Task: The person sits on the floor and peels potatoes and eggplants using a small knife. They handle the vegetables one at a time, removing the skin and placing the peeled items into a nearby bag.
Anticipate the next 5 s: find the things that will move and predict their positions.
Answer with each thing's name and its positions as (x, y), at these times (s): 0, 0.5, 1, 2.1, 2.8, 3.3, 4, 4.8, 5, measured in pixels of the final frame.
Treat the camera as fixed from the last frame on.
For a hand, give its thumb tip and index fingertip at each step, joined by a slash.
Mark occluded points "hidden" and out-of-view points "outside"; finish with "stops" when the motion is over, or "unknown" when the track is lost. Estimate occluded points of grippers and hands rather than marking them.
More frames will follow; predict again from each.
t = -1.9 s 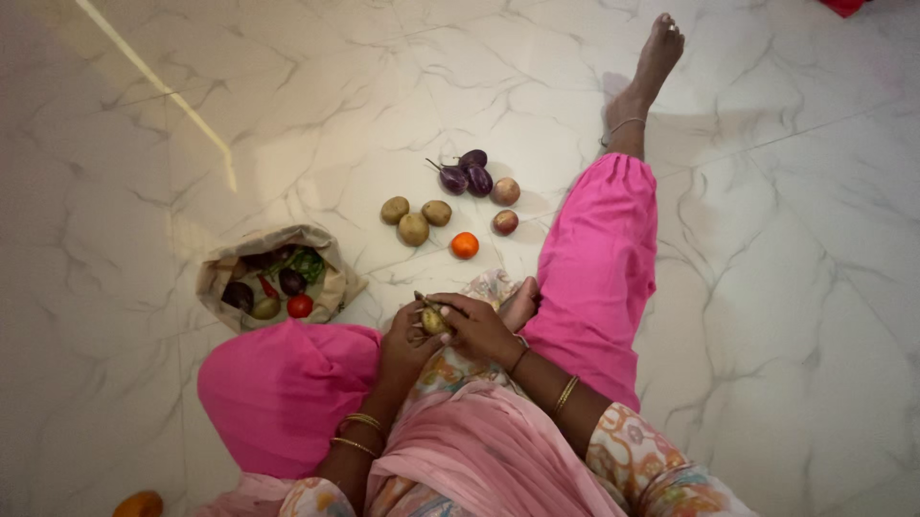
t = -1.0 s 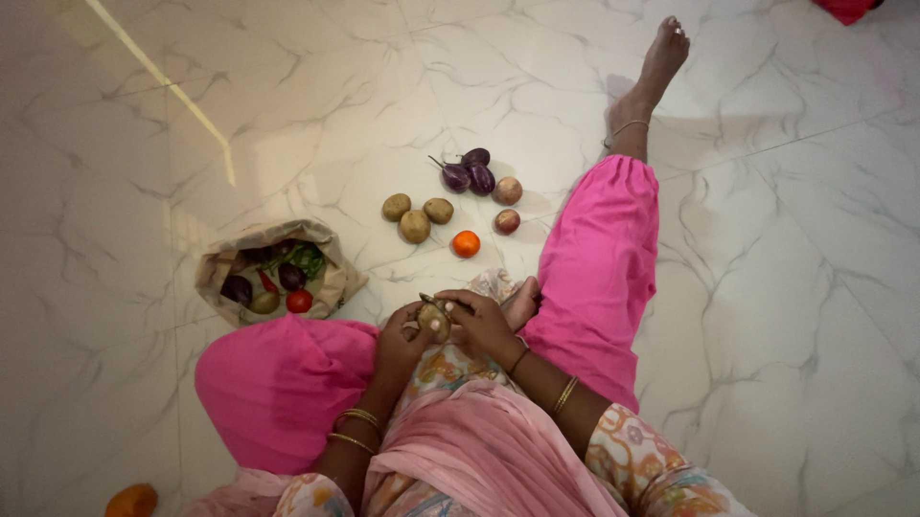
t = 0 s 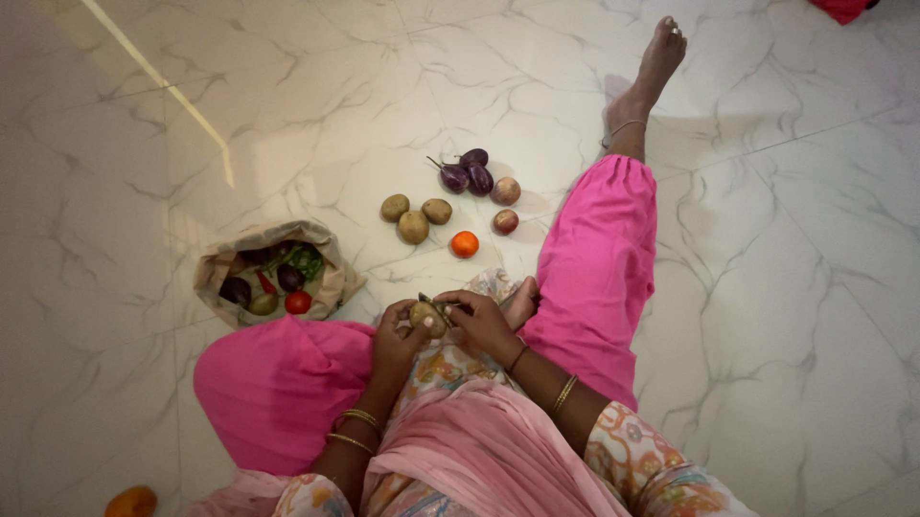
small brown potato: (425, 317) (409, 307) (428, 315) (420, 309) (408, 306) (428, 309) stops
left hand: (427, 321)/(417, 306) (420, 315)/(404, 292) (432, 321)/(426, 302) (427, 318)/(420, 296) (417, 311)/(411, 298) (433, 322)/(417, 294) (438, 328)/(425, 299) stops

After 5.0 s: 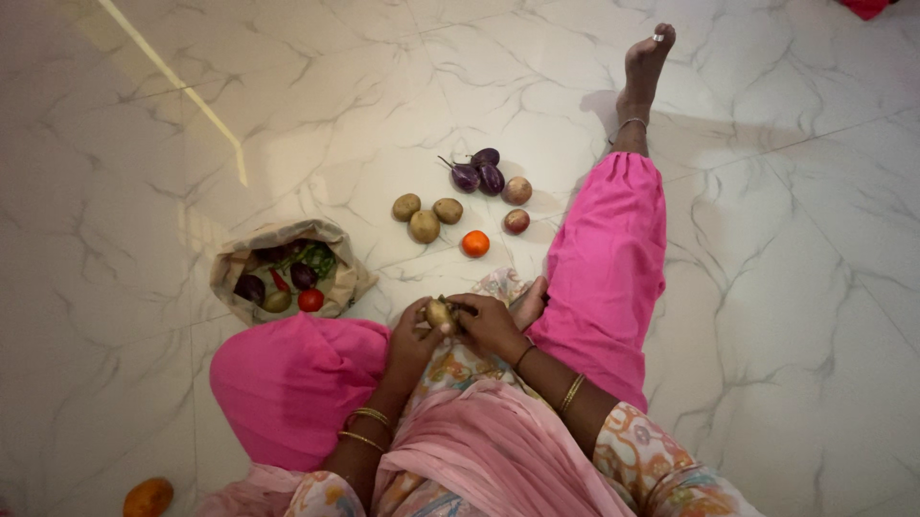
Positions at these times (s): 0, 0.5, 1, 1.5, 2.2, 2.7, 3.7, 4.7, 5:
small brown potato: (438, 314) (427, 307) (415, 305) (445, 315) (446, 318) (427, 304) hidden (441, 315) (440, 317)
small dark checked cloth: (451, 307) (447, 316) (444, 324) (460, 314) (451, 300) (447, 318) (427, 322) (454, 305) (445, 302)
left hand: (445, 329)/(429, 301) (435, 317)/(422, 293) (429, 312)/(407, 294) (455, 332)/(441, 300) (453, 335)/(442, 305) (432, 315)/(419, 292) (446, 328)/(424, 292) (451, 332)/(440, 309) (443, 328)/(426, 304)
right hand: (459, 314)/(450, 300) (455, 319)/(445, 305) (453, 324)/(442, 312) (463, 319)/(455, 310) (460, 307)/(455, 293) (454, 316)/(449, 306) (442, 321)/(435, 313) (448, 313)/(446, 304) (453, 304)/(444, 302)

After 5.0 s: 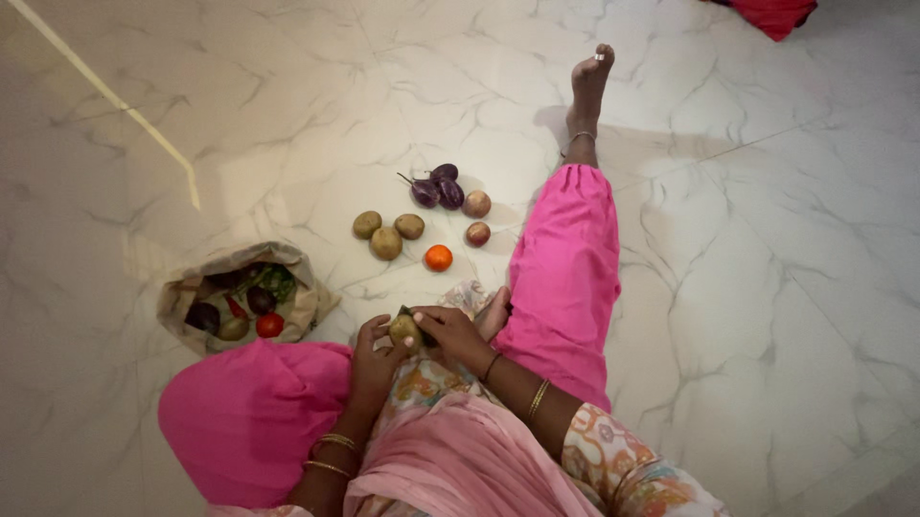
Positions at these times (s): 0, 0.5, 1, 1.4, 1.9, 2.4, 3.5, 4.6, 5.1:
small brown potato: (404, 330) (398, 324) (387, 321) (390, 322) (398, 324) (389, 321) (404, 333) stops
left hand: (408, 341)/(388, 318) (407, 332)/(397, 314) (390, 326)/(387, 316) (397, 330)/(395, 324) (401, 333)/(393, 318) (395, 325)/(392, 325) (415, 343)/(414, 328) (405, 338)/(384, 312) (403, 340)/(395, 324)

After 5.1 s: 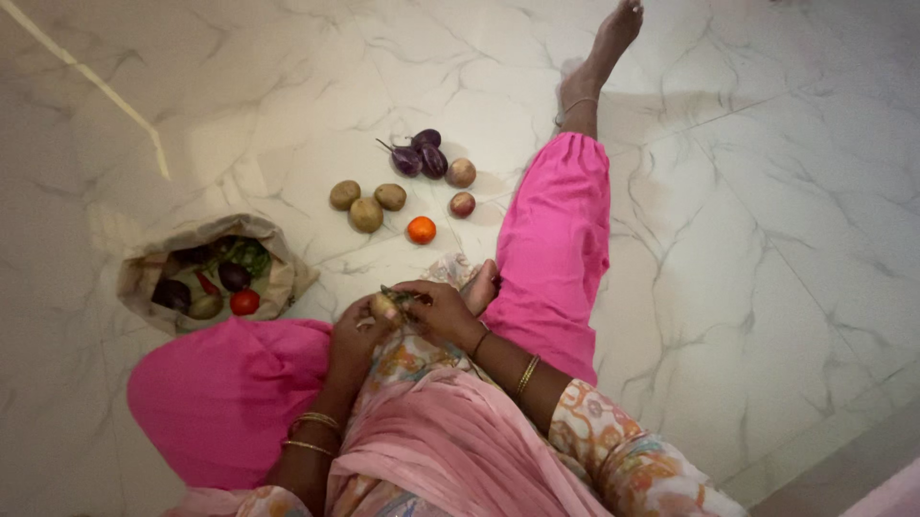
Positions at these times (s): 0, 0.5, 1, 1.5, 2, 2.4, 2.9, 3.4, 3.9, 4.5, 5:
small brown potato: (382, 307) (368, 300) (387, 311) (362, 303) (385, 309) (373, 306) (389, 312) (372, 301) (367, 300) (381, 303) (361, 296)
small dark checked cloth: (398, 299) (392, 307) (399, 303) (391, 316) (397, 300) (392, 304) (399, 302) (390, 299) (390, 304) (388, 291) (383, 303)
left hand: (388, 316)/(380, 300) (377, 310)/(361, 290) (393, 315)/(390, 302) (370, 304)/(358, 288) (387, 316)/(377, 291) (389, 315)/(368, 288) (397, 315)/(385, 295) (381, 308)/(366, 291) (376, 305)/(369, 295) (382, 312)/(370, 291) (369, 309)/(352, 288)

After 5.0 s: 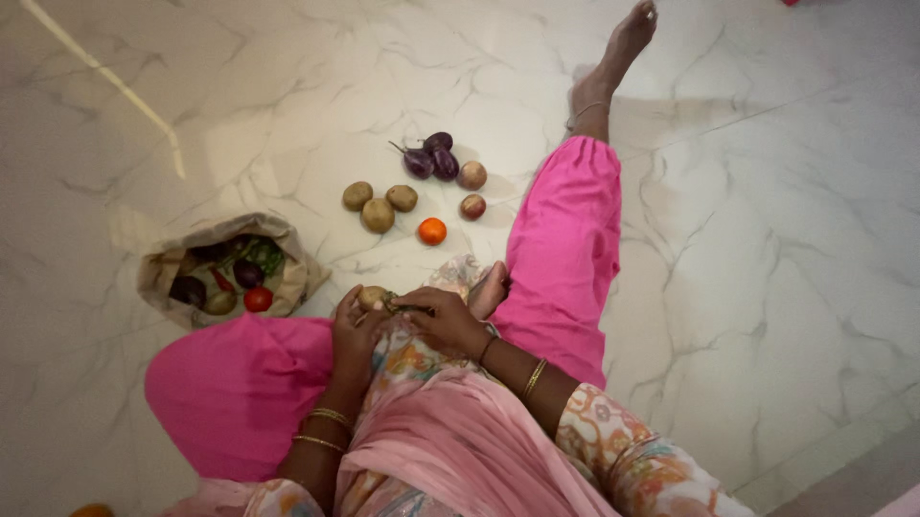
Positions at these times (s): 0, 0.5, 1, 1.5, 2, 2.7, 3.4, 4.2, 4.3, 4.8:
small brown potato: (372, 297) (395, 309) (380, 302) (397, 306) (381, 302) (379, 288) (345, 229) (344, 217) stops
small dark checked cloth: (394, 304) (393, 291) (404, 305) (408, 295) (405, 308) (409, 308) (418, 306) (416, 308) (415, 306) (405, 309)
left hand: (380, 310)/(364, 289) (396, 317)/(385, 292) (389, 307)/(374, 288) (405, 322)/(391, 290) (392, 314)/(378, 290) (391, 297)/(373, 275) (361, 231)/(329, 218) (318, 246)/(320, 253) (266, 243)/(267, 257) (248, 273)/(230, 262)
right hand: (409, 317)/(396, 302) (410, 295)/(395, 294) (413, 315)/(400, 298) (421, 302)/(408, 289) (415, 314)/(403, 303) (419, 311)/(409, 301) (427, 308)/(419, 296) (424, 306)/(417, 295) (425, 306)/(418, 295) (416, 310)/(405, 298)

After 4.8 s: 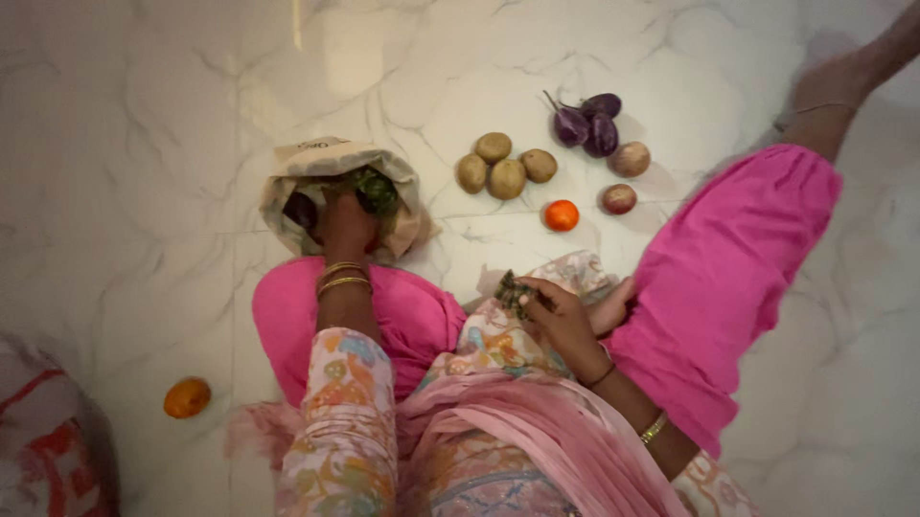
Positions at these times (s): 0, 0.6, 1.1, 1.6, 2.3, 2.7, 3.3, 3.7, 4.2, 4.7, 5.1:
small dark checked cloth: (513, 294) (521, 289) (509, 286) (516, 291) (506, 290) (513, 287) (518, 289) (499, 297) (512, 283) (511, 293) (486, 292)
small purple eggplant: (362, 211) (356, 211) (488, 305) (510, 309) (492, 287) (496, 286) (501, 298) (478, 272) (499, 291) (495, 294) (463, 275)
left hand: (369, 212)/(355, 197) (329, 209)/(352, 210) (475, 280)/(490, 300) (513, 311)/(525, 297) (492, 281)/(500, 275) (492, 290)/(495, 274) (504, 300)/(504, 287) (478, 271)/(486, 264) (493, 289)/(496, 274) (495, 288)/(498, 276) (463, 277)/(463, 260)
right hand: (525, 301)/(516, 283) (532, 296)/(526, 279) (521, 292)/(515, 276) (525, 294)/(516, 282) (515, 301)/(511, 285) (521, 297)/(513, 282) (522, 292)/(516, 280) (507, 309)/(498, 292) (520, 293)/(513, 278) (521, 300)/(516, 283) (499, 303)/(489, 286)

